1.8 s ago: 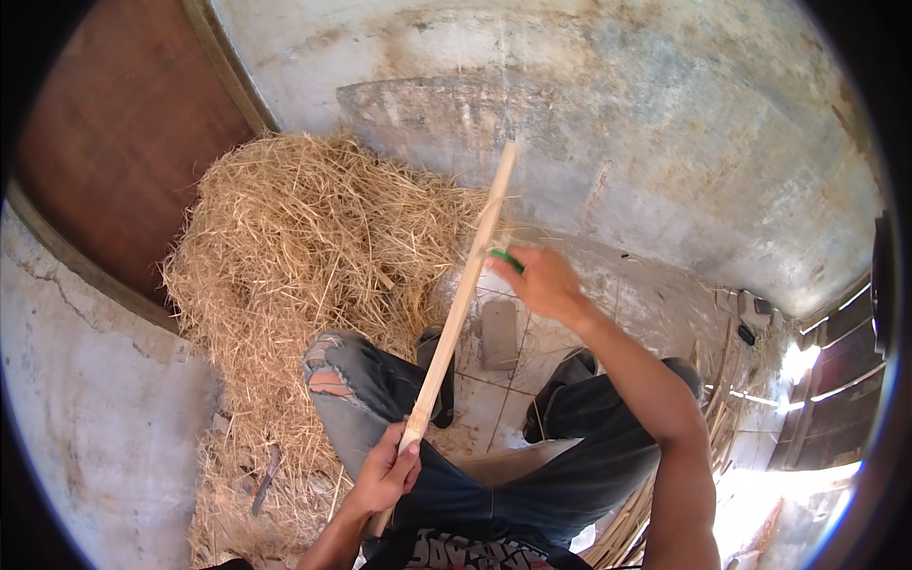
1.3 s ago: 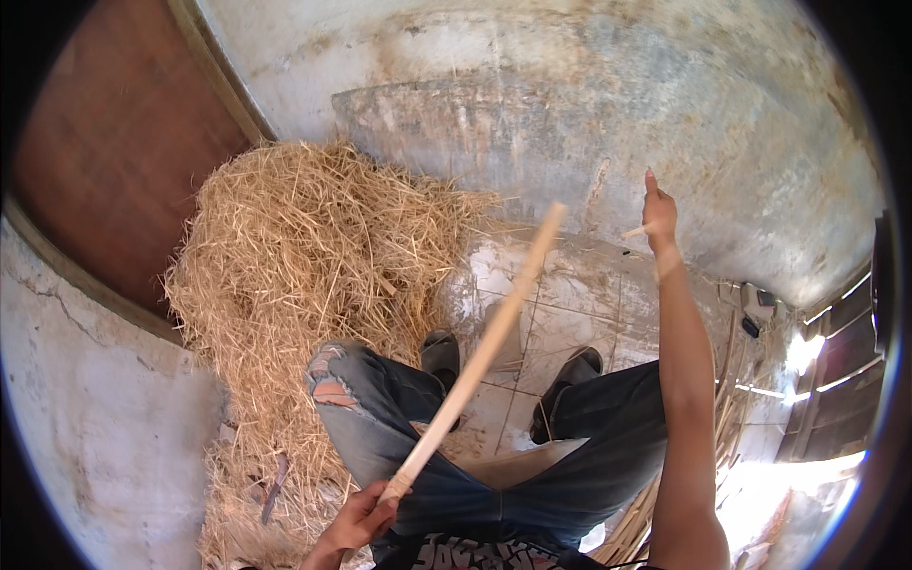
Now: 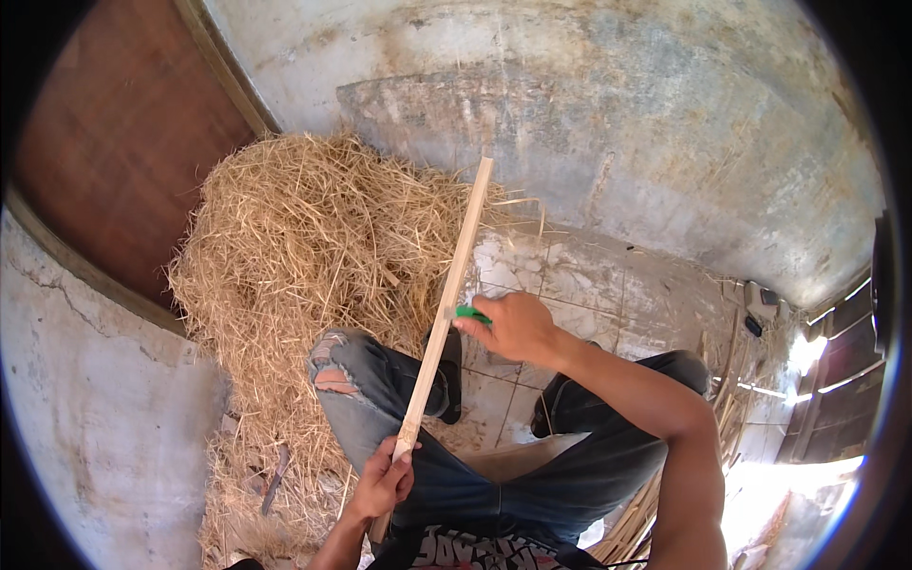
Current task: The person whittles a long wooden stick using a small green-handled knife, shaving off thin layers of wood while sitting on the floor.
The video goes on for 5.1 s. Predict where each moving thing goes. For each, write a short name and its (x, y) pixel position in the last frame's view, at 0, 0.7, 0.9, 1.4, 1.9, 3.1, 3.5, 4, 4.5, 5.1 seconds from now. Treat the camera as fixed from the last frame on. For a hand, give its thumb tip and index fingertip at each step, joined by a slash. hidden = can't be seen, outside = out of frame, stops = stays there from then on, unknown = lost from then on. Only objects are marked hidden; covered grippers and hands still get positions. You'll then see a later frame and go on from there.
long flat wooden stick: (435, 346) (463, 380) (446, 359) (444, 309) (442, 293) (440, 293) (441, 299) (448, 319) (466, 359) (474, 369)
green-handled utility knife: (476, 316) (634, 205) (621, 261) (598, 272) hidden (461, 377) (463, 365) (484, 314) (559, 221) (584, 253)
left hand: (408, 457)/(417, 449) (399, 509)/(411, 503) (400, 485)/(410, 477) (418, 438)/(429, 429) (421, 424)/(433, 413) (436, 407)/(445, 403) (435, 413)/(443, 410) (427, 431)/(433, 428) (411, 481)/(419, 479) (399, 497)/(410, 497)
right hand: (463, 322)/(486, 318) (616, 193)/(625, 212) (596, 258)/(605, 261) (592, 275)/(595, 272) (559, 346)/(559, 346) (450, 391)/(470, 376) (450, 379)/(475, 365) (466, 326)/(486, 322) (539, 219)/(545, 222) (572, 268)/(587, 262)

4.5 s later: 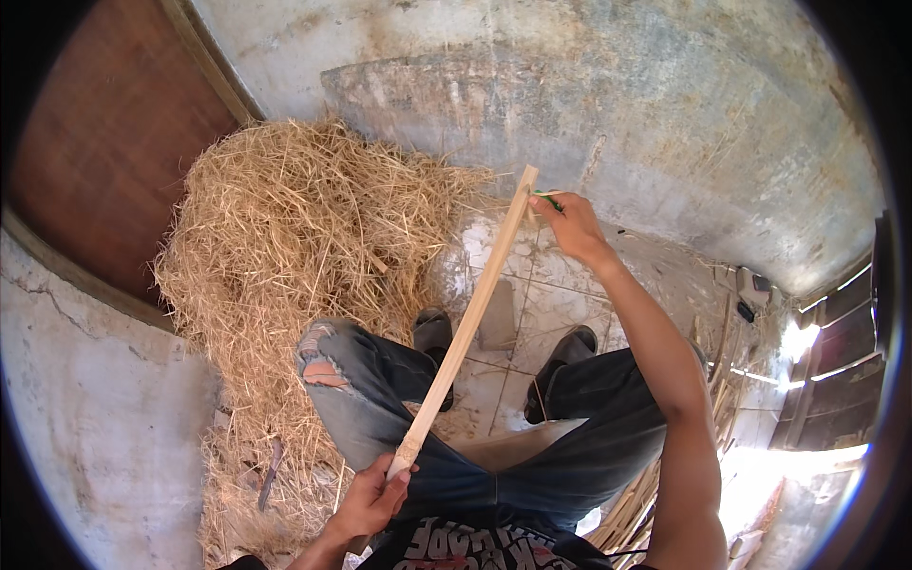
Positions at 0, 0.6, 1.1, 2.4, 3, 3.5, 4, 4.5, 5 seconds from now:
long flat wooden stick: (459, 346) (467, 356) (475, 346) (424, 322) (429, 296) (433, 295) (432, 307) (436, 327) (498, 365)
green-handled utility knife: (553, 204) (578, 236) (582, 198) (560, 204) (460, 353) (461, 358) (457, 350) (467, 303) (621, 193)
left hand: (406, 474)/(414, 472) (394, 490)/(406, 489) (400, 482)/(409, 484) (409, 435)/(440, 417) (412, 380)/(433, 352) (415, 384)/(438, 356) (415, 394)/(433, 367) (419, 404)/(437, 381) (398, 478)/(418, 456)
right hand: (533, 202)/(538, 205) (566, 252)/(581, 246) (558, 168)/(550, 188) (537, 195)/(538, 202) (448, 365)/(467, 360) (447, 373)/(469, 367) (444, 368)/(466, 360) (457, 306)/(477, 305) (594, 179)/(600, 202)

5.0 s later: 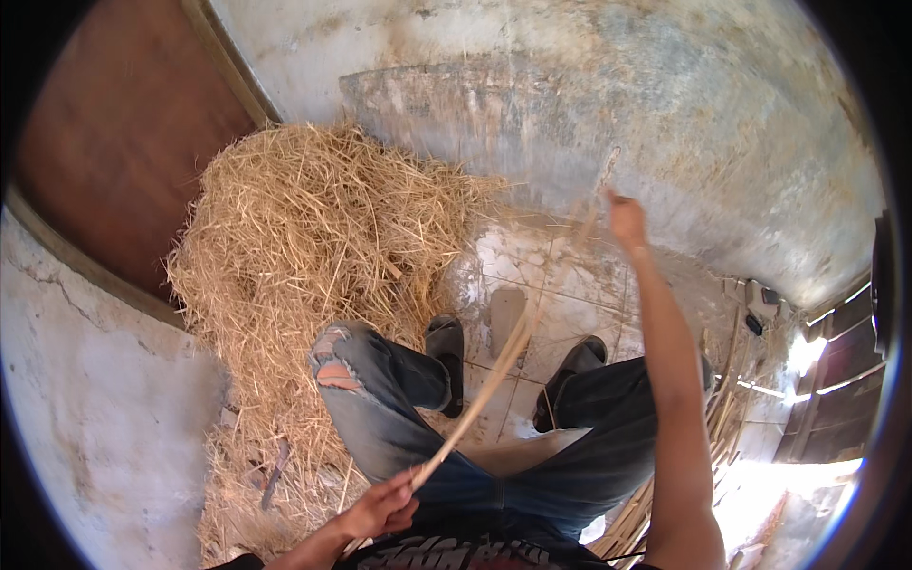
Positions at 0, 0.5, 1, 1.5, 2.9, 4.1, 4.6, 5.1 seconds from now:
long flat wooden stick: (497, 373) (374, 286) (425, 279) (437, 286) (452, 326) (427, 317) (426, 299) (424, 294)
green-handled utility knife: (617, 204) (550, 199) (451, 346) (447, 348) (504, 249) (521, 342) (483, 328) (532, 307)
left hand: (400, 484)/(420, 462) (364, 382)/(361, 347) (386, 363)/(413, 341) (405, 368)/(424, 349) (399, 436)/(432, 409) (403, 384)/(424, 360) (410, 380)/(426, 351) (411, 378)/(424, 349)
right hand: (590, 191)/(596, 213) (533, 198)/(540, 206) (436, 363)/(464, 358) (433, 363)/(462, 359) (476, 260)/(472, 269) (500, 342)/(504, 348) (464, 303)/(468, 321) (528, 311)/(544, 307)

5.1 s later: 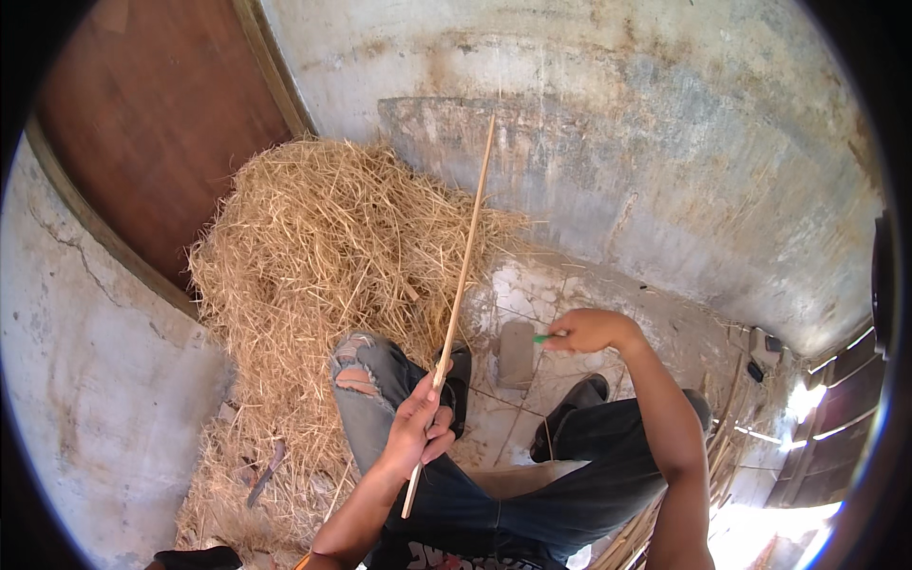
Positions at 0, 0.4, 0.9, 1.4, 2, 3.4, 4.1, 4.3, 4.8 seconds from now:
long flat wooden stick: (456, 312) (463, 313) (460, 324) (482, 369) (496, 350) (508, 344) (475, 301) (466, 299) (456, 312)
green-handled utility knife: (553, 338) (482, 357) (477, 363) (559, 267) (609, 227) (599, 233) (470, 377) (468, 386) (457, 384)
left hand: (434, 388)/(448, 363) (440, 388)/(453, 362) (441, 389)/(452, 365) (436, 448)/(448, 425) (393, 482)/(422, 456) (403, 472)/(442, 453) (436, 407)/(443, 368) (433, 401)/(440, 363) (425, 408)/(427, 369)
right hand: (549, 341)/(564, 339) (470, 368)/(488, 367) (464, 374)/(488, 369) (544, 263)/(557, 281) (609, 196)/(578, 206) (569, 226)/(563, 258) (456, 385)/(485, 385) (453, 398)/(488, 397) (444, 396)/(479, 387)

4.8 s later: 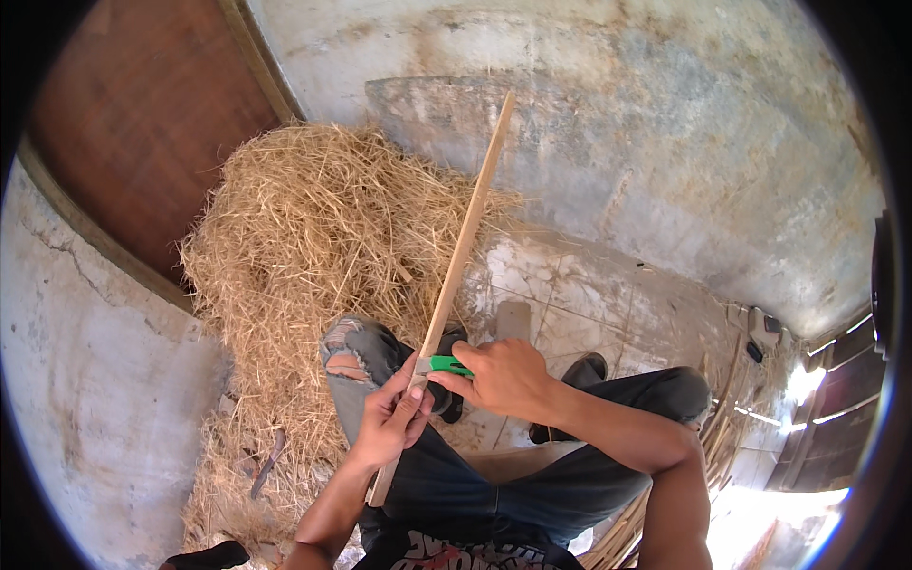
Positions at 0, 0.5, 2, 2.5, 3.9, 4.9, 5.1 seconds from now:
long flat wooden stick: (449, 292) (462, 347) (477, 337) (450, 312) (485, 348) (447, 355) (468, 372)
green-handled utility knife: (452, 366) (524, 265) (543, 253) (467, 345) (589, 207) (507, 285) (566, 241)
left hand: (420, 392)/(421, 352) (420, 448)/(425, 410) (413, 454)/(426, 419) (421, 411)/(423, 372) (399, 480)/(408, 445) (399, 471)/(405, 434) (398, 487)/(405, 450)
right hand: (438, 380)/(474, 369) (515, 257)/(534, 273) (508, 260)/(514, 264) (449, 361)/(477, 358) (571, 190)/(567, 218) (493, 280)/(522, 299) (533, 250)/(556, 272)

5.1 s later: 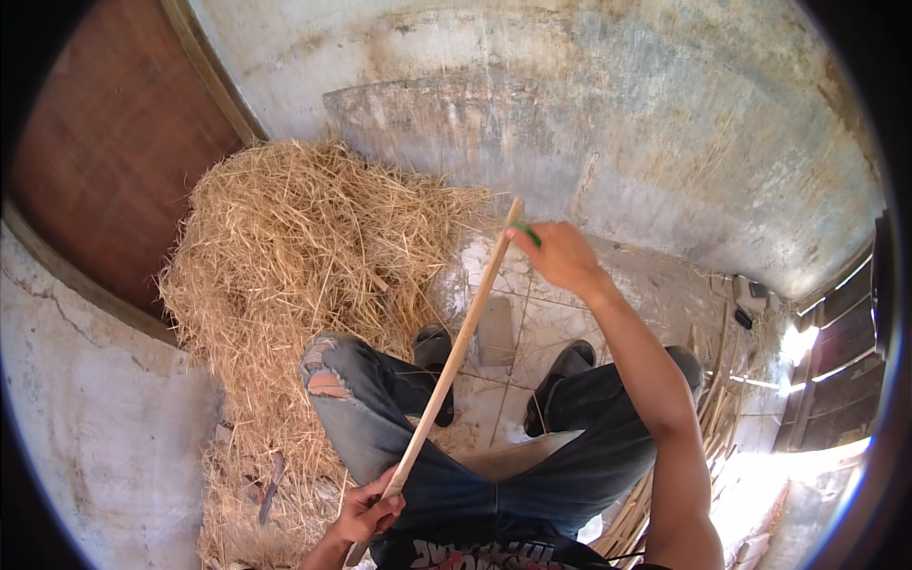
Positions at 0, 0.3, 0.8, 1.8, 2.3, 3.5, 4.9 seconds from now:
long flat wooden stick: (447, 376) (425, 374) (459, 353) (433, 336) (475, 373) (429, 265) (482, 330)
green-handled utility knife: (529, 234) (485, 286) (576, 219) (460, 329) (593, 207) (445, 363) (566, 198)
left hand: (395, 498)/(396, 462) (390, 491)/(390, 454) (397, 500)/(398, 467) (390, 470)/(385, 436) (389, 505)/(390, 476) (417, 418)/(404, 387) (416, 473)/(410, 441)
right hand: (495, 247)/(523, 266) (469, 285)/(499, 290) (562, 187)/(549, 218) (443, 341)/(478, 334) (574, 192)/(580, 219) (431, 381)/(458, 366) (545, 195)/(541, 215)

